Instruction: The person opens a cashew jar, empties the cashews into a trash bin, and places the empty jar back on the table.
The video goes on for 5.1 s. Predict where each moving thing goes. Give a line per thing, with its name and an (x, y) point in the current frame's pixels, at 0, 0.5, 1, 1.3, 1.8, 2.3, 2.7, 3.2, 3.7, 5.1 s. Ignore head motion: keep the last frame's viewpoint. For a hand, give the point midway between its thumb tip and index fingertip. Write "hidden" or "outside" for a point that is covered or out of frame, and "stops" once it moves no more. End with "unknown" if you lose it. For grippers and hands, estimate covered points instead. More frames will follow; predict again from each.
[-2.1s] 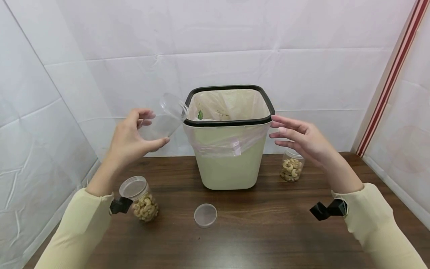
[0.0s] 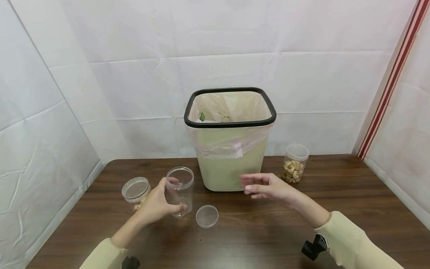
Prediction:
empty clear plastic jar: (179, 191) (181, 201) (183, 204) (184, 205) (184, 203) (185, 201) stops
left hand: (180, 192) (182, 200) (185, 203) (185, 203) (185, 202) (185, 199) (184, 199) (171, 200) (159, 209) (137, 201)
right hand: (238, 179) (237, 183) (236, 185) (235, 186) (231, 184) (228, 182) (220, 179) (203, 174) (185, 171) (139, 175)

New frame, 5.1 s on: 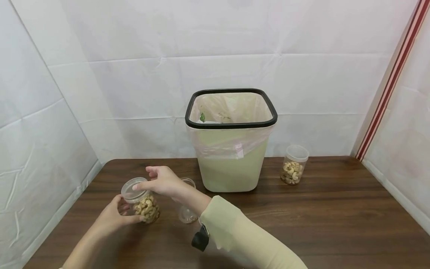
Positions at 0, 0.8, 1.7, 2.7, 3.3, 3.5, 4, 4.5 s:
clear jar of cashews: (142, 202) (141, 202) (137, 202) (135, 199) (138, 197) (137, 197) stops
clear round plastic lid: (134, 188) (136, 188) (136, 185) (142, 181) (148, 180) stops

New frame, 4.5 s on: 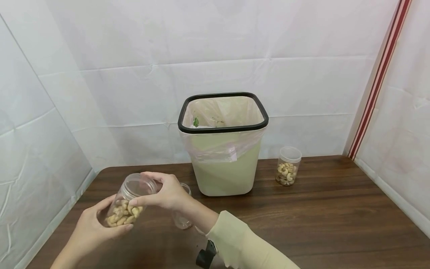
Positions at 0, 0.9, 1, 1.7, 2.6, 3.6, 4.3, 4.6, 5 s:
clear jar of cashews: (129, 204) (128, 202) (128, 203) (125, 202) (132, 201) (130, 210) (109, 211) (95, 211) (80, 216)
clear round plastic lid: (140, 185) (143, 182) (143, 184) (141, 182) (151, 181) (148, 185) (146, 185) (142, 189) (138, 201)
left hand: (127, 205) (128, 202) (127, 203) (127, 202) (132, 201) (129, 210) (110, 210) (98, 209) (85, 212)
right hand: (137, 184) (140, 182) (139, 184) (143, 182) (146, 178) (141, 183) (140, 181) (138, 184) (135, 198)

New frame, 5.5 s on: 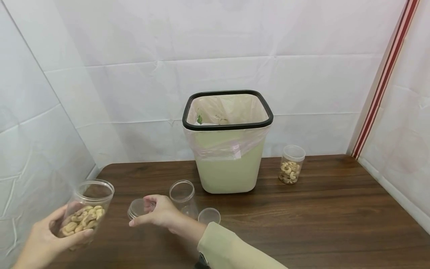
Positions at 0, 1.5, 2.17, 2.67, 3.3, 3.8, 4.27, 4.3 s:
clear jar of cashews: (87, 213) (97, 214) (97, 214) (95, 213) (100, 204) (107, 194) (122, 176) (123, 174)
clear round plastic lid: (140, 209) (150, 218) (148, 225) stops
left hand: (87, 211) (100, 212) (100, 212) (97, 209) (103, 202) (112, 192) (124, 177) (125, 176)
right hand: (138, 206) (148, 214) (145, 213) (135, 209) (141, 186) (156, 170) (176, 149) (178, 147)

